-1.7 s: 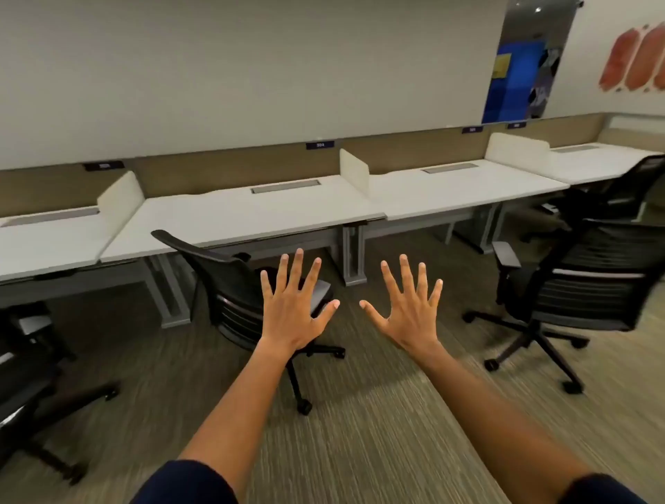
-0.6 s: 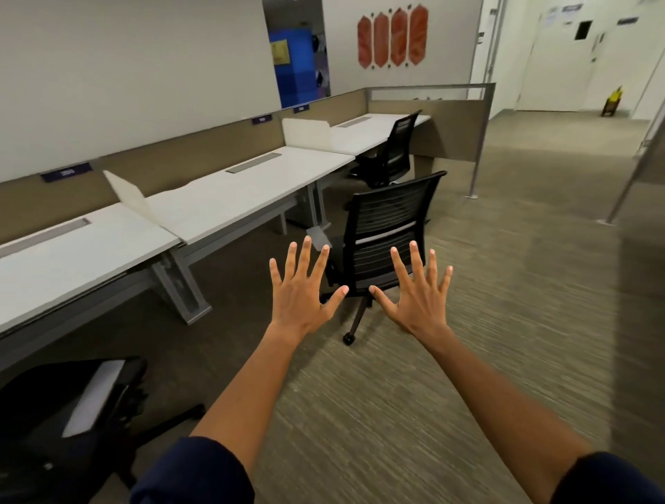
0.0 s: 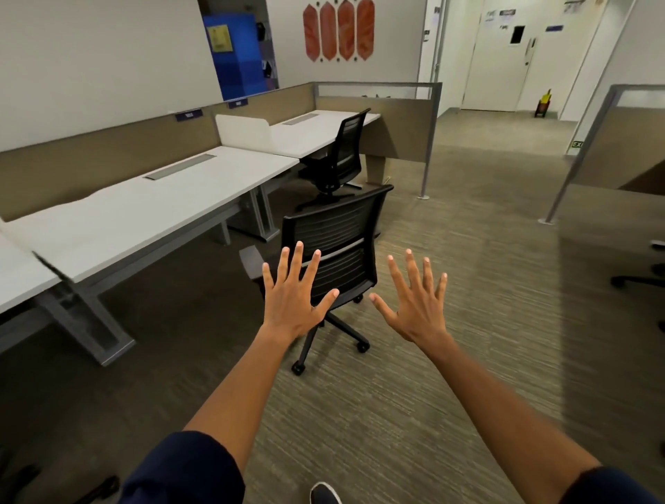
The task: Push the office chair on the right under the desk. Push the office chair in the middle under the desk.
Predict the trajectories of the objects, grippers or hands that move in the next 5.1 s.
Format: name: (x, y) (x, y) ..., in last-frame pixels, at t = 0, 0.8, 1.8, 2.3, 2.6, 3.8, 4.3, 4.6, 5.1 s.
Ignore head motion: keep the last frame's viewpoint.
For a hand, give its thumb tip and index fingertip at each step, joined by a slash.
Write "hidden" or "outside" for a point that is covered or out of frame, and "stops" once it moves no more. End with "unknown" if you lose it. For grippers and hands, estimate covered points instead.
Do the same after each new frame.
black slatted-back office chair: (330, 260) (330, 260) (314, 261) (283, 251) (265, 245) (222, 255) stops
left hand: (335, 290)/(316, 251) (329, 208)/(314, 192) (285, 200)/(277, 218) (247, 188)/(239, 207) (226, 182)/(219, 198) (230, 171)/(210, 169) (227, 191)/(201, 190) (195, 226)/(160, 229) (78, 384)/outside
right hand: (373, 297)/(393, 258) (370, 202)/(381, 183) (345, 183)/(353, 195) (308, 176)/(316, 185) (284, 172)/(292, 182) (253, 163)/(254, 156) (235, 182)/(225, 168) (200, 213)/(182, 198) (95, 353)/(50, 332)

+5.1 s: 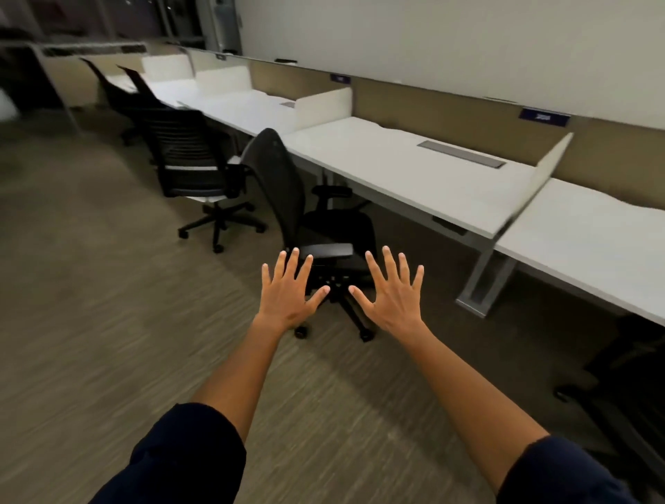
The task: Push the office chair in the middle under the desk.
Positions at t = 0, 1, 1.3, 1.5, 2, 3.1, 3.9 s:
black slatted-back office chair: (310, 227) (310, 227) (310, 227) (310, 227) (302, 224) (321, 224) (348, 218)
left hand: (326, 286)/(307, 254) (213, 176)/(206, 162) (228, 158)/(227, 145) (240, 148)/(244, 137) (252, 144)/(264, 141) (287, 135)/(292, 141) (312, 133)/(315, 143)
right hand: (353, 287)/(371, 253) (229, 174)/(245, 158) (241, 160)/(259, 147) (244, 153)/(265, 144) (245, 149)/(265, 152) (288, 145)/(292, 159) (339, 146)/(343, 161)

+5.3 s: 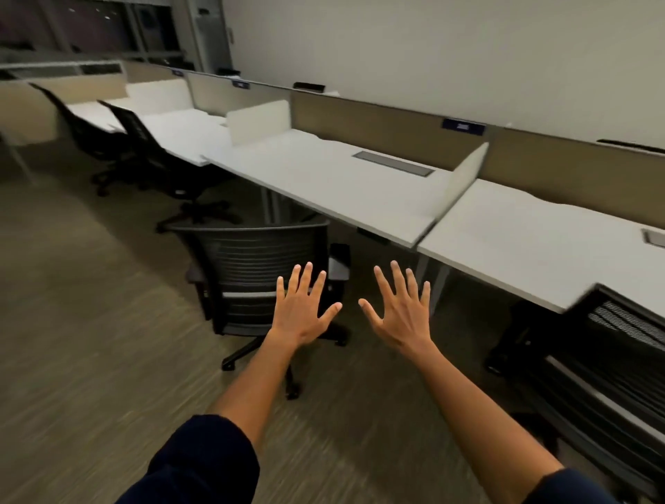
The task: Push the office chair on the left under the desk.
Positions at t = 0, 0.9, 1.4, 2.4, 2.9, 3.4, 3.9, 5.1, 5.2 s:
black slatted-back office chair: (262, 283) (262, 283) (236, 255) (245, 217) (262, 207) (257, 204) (244, 198) (258, 184) (258, 184)
left hand: (338, 301)/(321, 269) (214, 233)/(209, 211) (224, 210)/(204, 226) (235, 178)/(222, 187) (253, 167)/(243, 176) (245, 162)/(243, 172) (238, 157)/(232, 165) (261, 153)/(268, 155) (258, 152)/(268, 147)
right hand: (362, 300)/(379, 268) (262, 227)/(283, 213) (275, 205)/(288, 226) (283, 183)/(289, 197) (297, 173)/(304, 186) (289, 173)/(295, 186) (255, 164)/(271, 177) (284, 161)/(300, 156) (276, 161)/(295, 155)

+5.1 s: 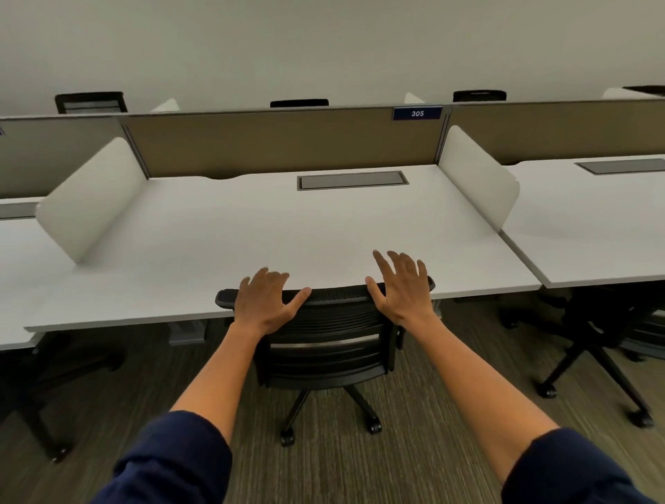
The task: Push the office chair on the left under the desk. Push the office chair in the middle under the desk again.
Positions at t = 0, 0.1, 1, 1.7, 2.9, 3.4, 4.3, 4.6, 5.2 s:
black slatted-back office chair: (618, 320) (618, 320) (618, 320) (618, 320) (618, 320) (618, 320) outside outside outside
left hand: (307, 289)/(286, 274) (309, 291)/(287, 263) (583, 457)/(559, 377) outside outside outside outside outside outside
right hand: (369, 280)/(378, 253) (366, 291)/(379, 259) (608, 458)/(642, 411) outside outside outside outside outside outside

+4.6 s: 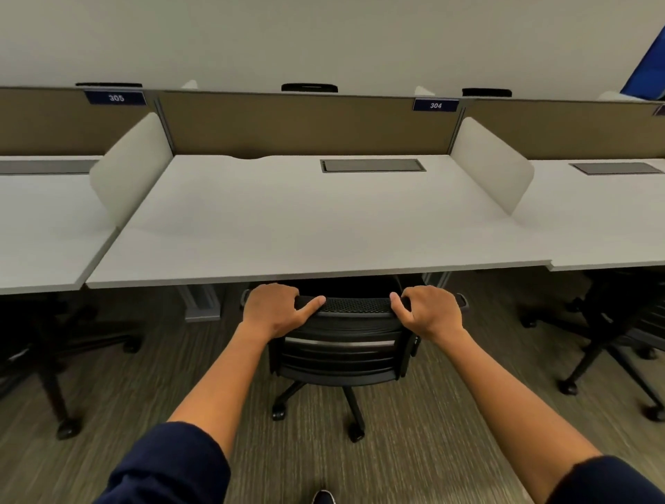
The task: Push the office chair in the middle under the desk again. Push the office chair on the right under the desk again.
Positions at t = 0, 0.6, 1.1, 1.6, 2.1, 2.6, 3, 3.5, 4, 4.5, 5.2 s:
black slatted-back office chair: (631, 307) (631, 307) (631, 307) (631, 307) (631, 307) (631, 307) (631, 307) (631, 307) (631, 307) (631, 307) outside
black slatted-back office chair: (340, 341) (348, 327) (347, 308) (348, 308) (322, 290) stops
left hand: (324, 298)/(287, 314) (335, 268)/(303, 286) (338, 253)/(310, 271) (337, 250)/(314, 252) (412, 295)/(380, 256) (575, 426)/(533, 353) outside outside outside outside outside
right hand: (391, 294)/(417, 315) (406, 263)/(424, 281) (404, 247)/(418, 261) (399, 245)/(405, 245) (442, 293)/(452, 254) (602, 433)/(614, 371) outside outside outside outside outside

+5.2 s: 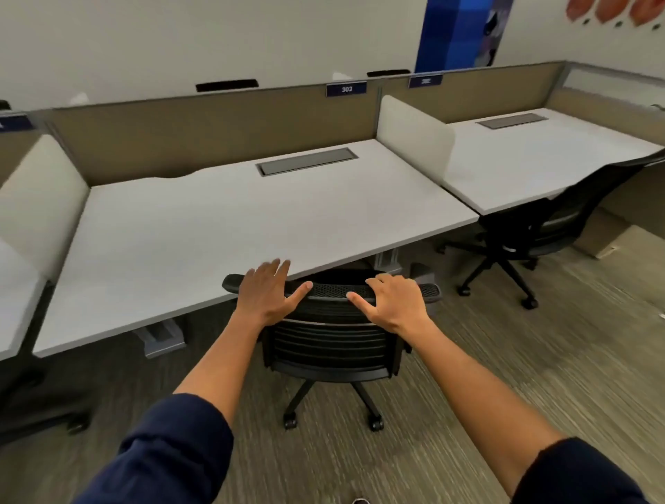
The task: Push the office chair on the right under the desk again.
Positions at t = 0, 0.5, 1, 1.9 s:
black slatted-back office chair: (332, 335) (340, 343) (343, 366) (329, 334)
left hand: (310, 282)/(286, 273) (318, 305)/(285, 329) (336, 344)/(300, 378) (314, 283)/(286, 312)
right hand: (351, 291)/(372, 283) (367, 302)/(399, 315) (397, 324)/(423, 338) (374, 267)/(390, 278)

